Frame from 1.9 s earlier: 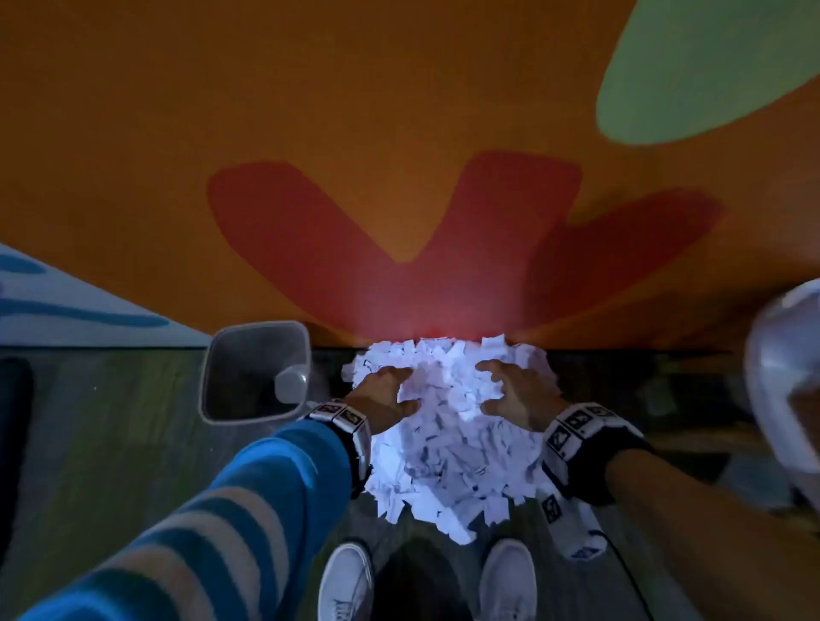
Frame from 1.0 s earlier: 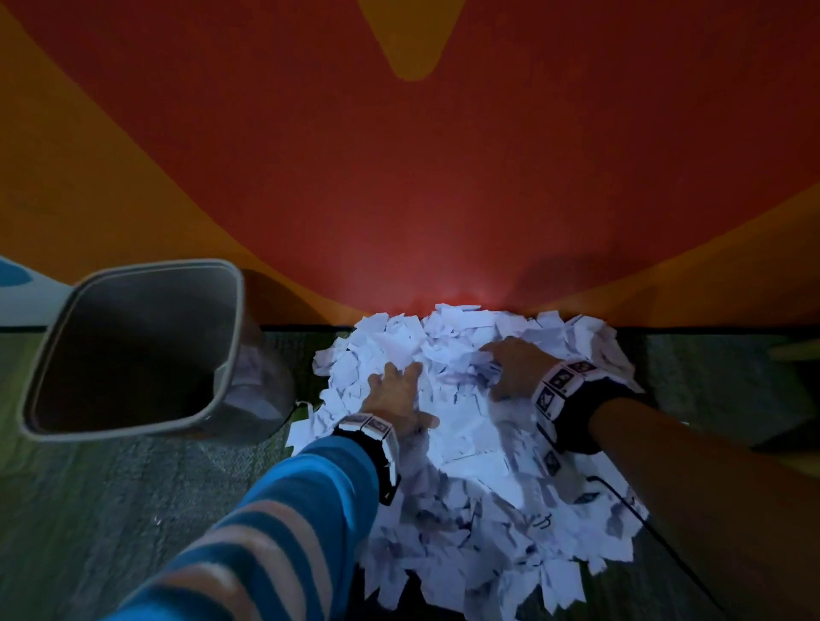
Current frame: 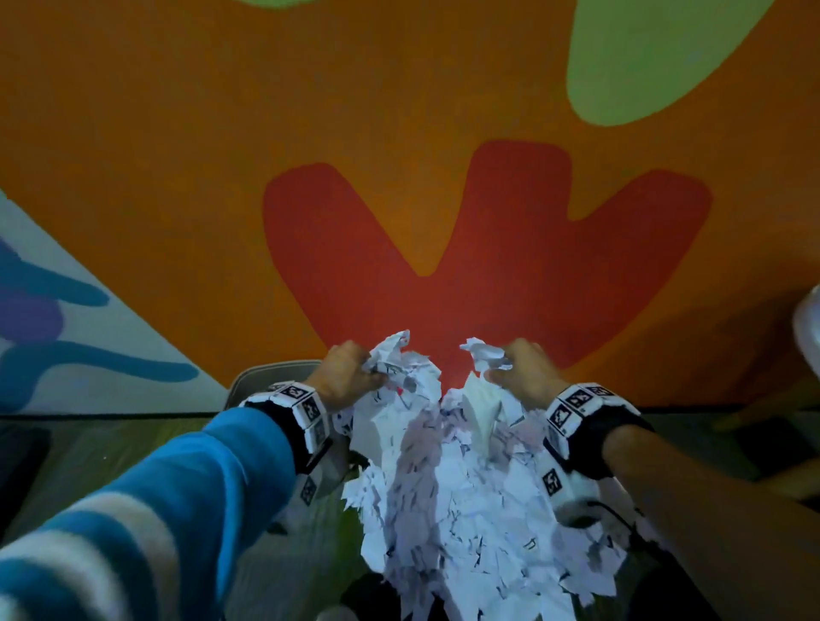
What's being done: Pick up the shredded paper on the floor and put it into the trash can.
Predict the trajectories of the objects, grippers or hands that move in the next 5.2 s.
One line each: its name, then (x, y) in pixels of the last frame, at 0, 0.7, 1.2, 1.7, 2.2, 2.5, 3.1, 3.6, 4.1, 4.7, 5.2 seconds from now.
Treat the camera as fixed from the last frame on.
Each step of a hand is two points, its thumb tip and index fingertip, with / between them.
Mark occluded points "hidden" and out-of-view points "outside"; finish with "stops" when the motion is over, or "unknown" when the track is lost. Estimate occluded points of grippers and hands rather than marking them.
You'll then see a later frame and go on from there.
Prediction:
handful of white paper scraps: (395, 371) (265, 376) (301, 436) (301, 436) (301, 436) (301, 436) hidden hidden hidden hidden hidden
handful of white paper scraps: (484, 378) (288, 376) hidden hidden hidden hidden hidden hidden hidden hidden hidden
handful of white paper scraps: hidden hidden hidden hidden hidden (431, 443) (351, 362) (269, 393) hidden hidden hidden
handful of white paper scraps: hidden hidden hidden hidden hidden (480, 434) (429, 364) (309, 387) (304, 373) (301, 380) (325, 383)
left hand: (385, 377)/(369, 386) (253, 379)/(249, 394) (271, 382)/(270, 390) (416, 419)/(407, 406) (457, 489)/(437, 431) (428, 461)/(433, 455) (332, 366)/(332, 363) (250, 403)/(251, 394) (254, 402)/(260, 376) (254, 404)/(259, 385) (278, 404)/(282, 392)
right hand: (493, 374)/(503, 383) (298, 371)/(304, 375) (313, 395)/(319, 378) (462, 436)/(465, 420) (471, 481)/(464, 432) (485, 437)/(478, 422) (427, 365)/(429, 354) (297, 382)/(311, 363) (294, 394)/(306, 363) (303, 408)/(301, 372) (327, 407)/(330, 397)

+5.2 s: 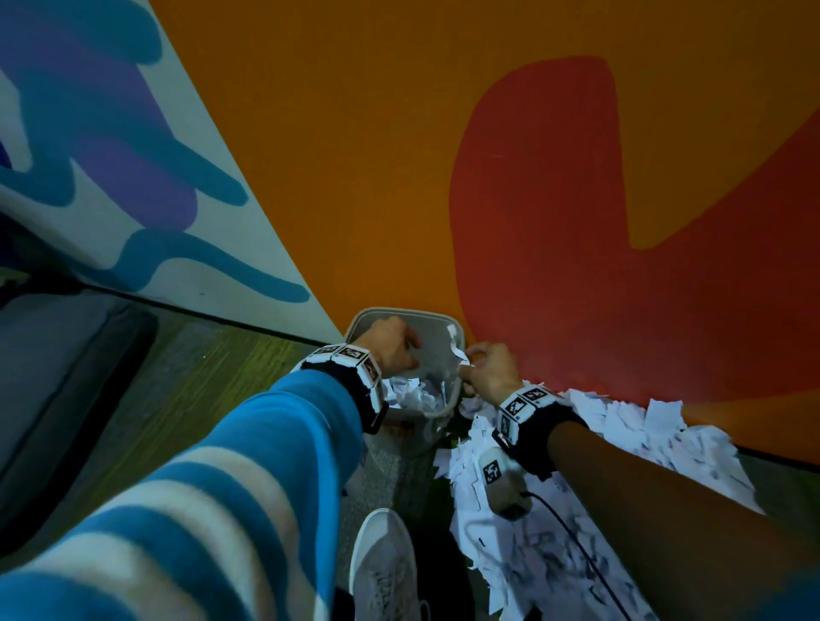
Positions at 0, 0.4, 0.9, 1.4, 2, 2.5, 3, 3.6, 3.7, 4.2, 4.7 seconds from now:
handful of white paper scraps: (457, 346) (417, 304) hidden hidden hidden hidden hidden hidden hidden hidden hidden
handful of white paper scraps: hidden hidden hidden hidden (537, 446) (557, 375) (423, 318) hidden hidden hidden hidden
handful of white paper scraps: hidden hidden hidden hidden (593, 460) (621, 396) (485, 342) (426, 388) (426, 388) hidden hidden
left hand: (413, 360)/(415, 346) (379, 312)/(384, 307) (439, 349)/(442, 339) (568, 468)/(545, 413) (536, 467)/(535, 439) (544, 386)/(538, 375) (413, 319)/(399, 325) (402, 338)/(400, 334) (408, 339)/(405, 335) (541, 378)/(538, 383) (584, 479)/(557, 418)
right hand: (456, 373)/(460, 362) (432, 314)/(437, 306) (483, 366)/(477, 355) (584, 466)/(594, 419) (601, 467)/(595, 453) (657, 401)/(655, 401) (502, 350)/(515, 351) (422, 350)/(439, 330) (437, 355)/(449, 335) (625, 405)/(632, 401) (599, 492)/(603, 428)

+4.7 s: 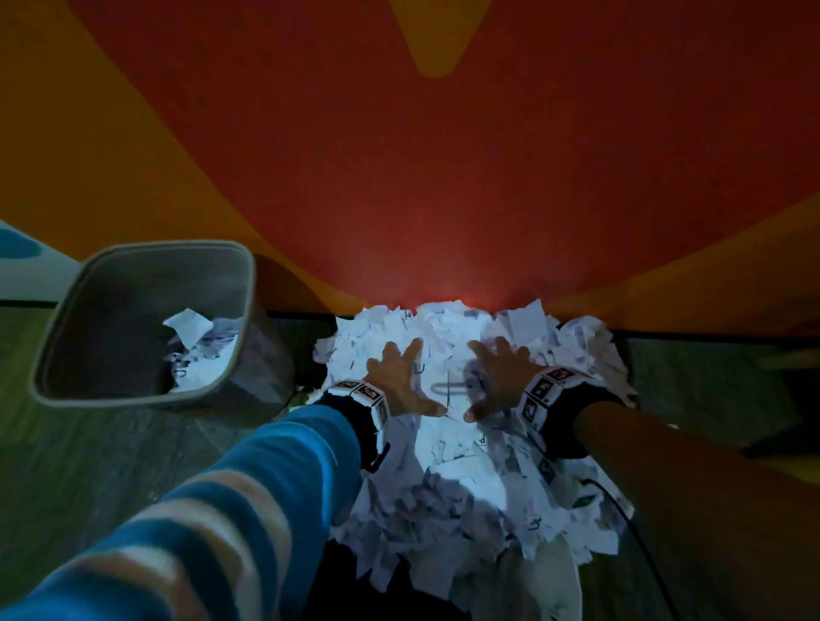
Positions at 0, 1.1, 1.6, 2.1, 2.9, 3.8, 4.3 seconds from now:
handful of white paper scraps: hidden (344, 290) (105, 266) (81, 318) hidden hidden hidden
handful of white paper scraps: hidden (483, 286) (219, 255) (132, 275) hidden hidden hidden
handful of white paper scraps: hidden hidden hidden hidden hidden (408, 406) (388, 346)
handful of white paper scraps: hidden hidden hidden hidden hidden (475, 399) (492, 339)
left hand: (445, 411)/(418, 344) (322, 280)/(312, 278) (79, 267)/(72, 264) (80, 261)/(78, 255) (267, 280)/(269, 291) (397, 428)/(417, 384) (365, 330)/(383, 336)
right hand: (465, 420)/(473, 343) (532, 288)/(503, 286) (264, 256)/(267, 250) (150, 301)/(147, 280) (375, 311)/(360, 319) (489, 429)/(469, 387) (487, 339)/(484, 336)

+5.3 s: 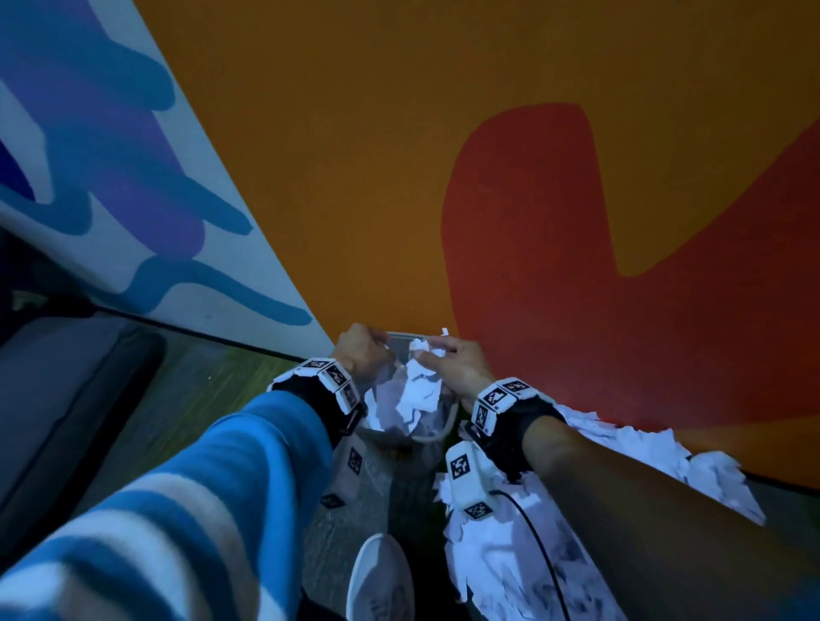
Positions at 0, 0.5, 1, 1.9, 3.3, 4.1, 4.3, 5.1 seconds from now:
handful of white paper scraps: hidden hidden hidden (538, 486) (381, 372) hidden hidden hidden
handful of white paper scraps: hidden hidden hidden (589, 482) (435, 372) hidden hidden hidden
left hand: (393, 356)/(389, 348) (410, 357)/(409, 348) (533, 424)/(527, 420) (546, 506)/(550, 475) (383, 351)/(379, 325) (415, 363)/(419, 352) (475, 386)/(484, 385) (544, 547)/(532, 477)
right hand: (415, 353)/(426, 344) (453, 369)/(455, 372) (593, 440)/(603, 446) (578, 496)/(578, 471) (425, 369)/(433, 352) (503, 384)/(500, 389) (550, 420)/(554, 425) (559, 522)/(557, 476)

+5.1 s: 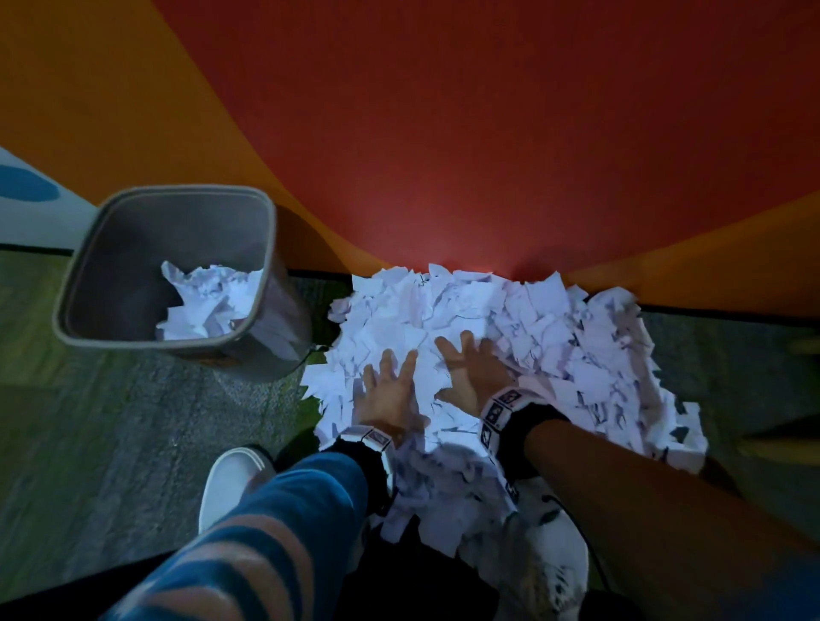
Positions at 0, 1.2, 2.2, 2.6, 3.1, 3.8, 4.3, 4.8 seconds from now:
handful of white paper scraps: hidden (184, 239) (146, 282) (146, 282) (146, 282) (146, 282) hidden hidden
handful of white paper scraps: hidden hidden hidden hidden hidden (412, 323) (325, 220) (90, 240)
handful of white paper scraps: hidden hidden hidden hidden hidden (466, 315) (409, 242) (149, 241)
left hand: (425, 421)/(412, 350) (209, 200)/(165, 171) (181, 197)/(174, 180) (389, 243)/(375, 253) (442, 325)/(420, 302) (402, 336)/(410, 330) (290, 196)/(301, 171) (56, 249)/(53, 235)
right hand: (443, 391)/(442, 343) (405, 221)/(416, 206) (247, 238)/(257, 208) (398, 252)/(412, 227) (452, 329)/(450, 294) (478, 322)/(468, 313) (451, 242)/(446, 226) (203, 253)/(178, 243)

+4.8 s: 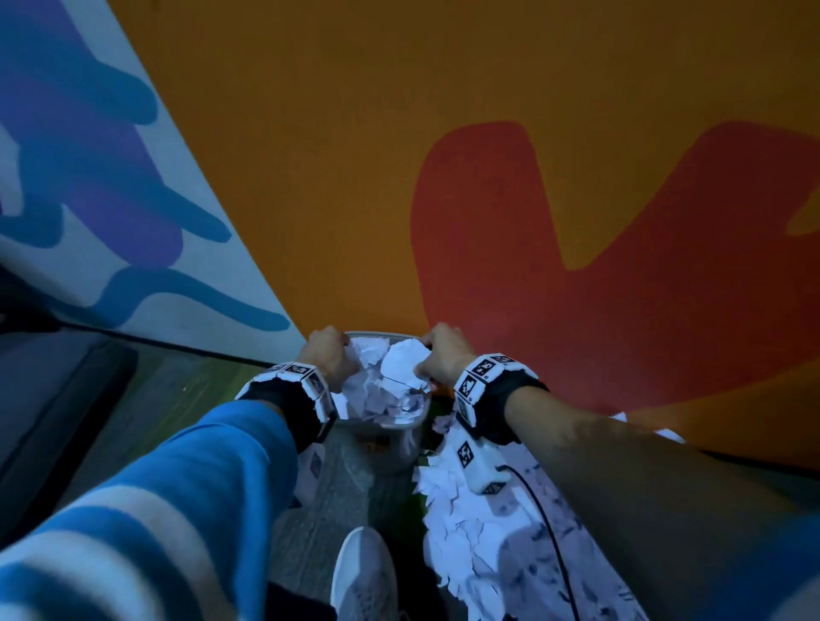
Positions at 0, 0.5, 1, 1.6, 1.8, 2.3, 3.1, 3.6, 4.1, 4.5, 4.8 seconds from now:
handful of white paper scraps: (405, 366) (388, 397) (388, 397) (388, 397) (388, 397) (388, 397) hidden hidden hidden hidden hidden
handful of white paper scraps: hidden hidden hidden hidden hidden (494, 444) (366, 362) hidden hidden hidden hidden
handful of white paper scraps: hidden hidden hidden hidden hidden (539, 428) (426, 357) (394, 398) hidden hidden hidden
left hand: (354, 366)/(345, 358) (371, 373)/(371, 360) (470, 394)/(473, 398) (513, 433)/(514, 431) (513, 477)/(501, 440) (486, 449)/(492, 451) (367, 363)/(365, 352) (360, 367)/(368, 355) (481, 405)/(491, 405) (534, 494)/(515, 463) (526, 527)/(513, 463)
right hand: (425, 375)/(423, 369) (413, 388)/(413, 371) (508, 424)/(516, 421) (521, 448)/(517, 422) (523, 468)/(525, 440) (547, 439)/(536, 426) (434, 369)/(441, 364) (405, 372)/(406, 355) (519, 421)/(523, 419) (555, 482)/(555, 453) (541, 511)/(538, 455)

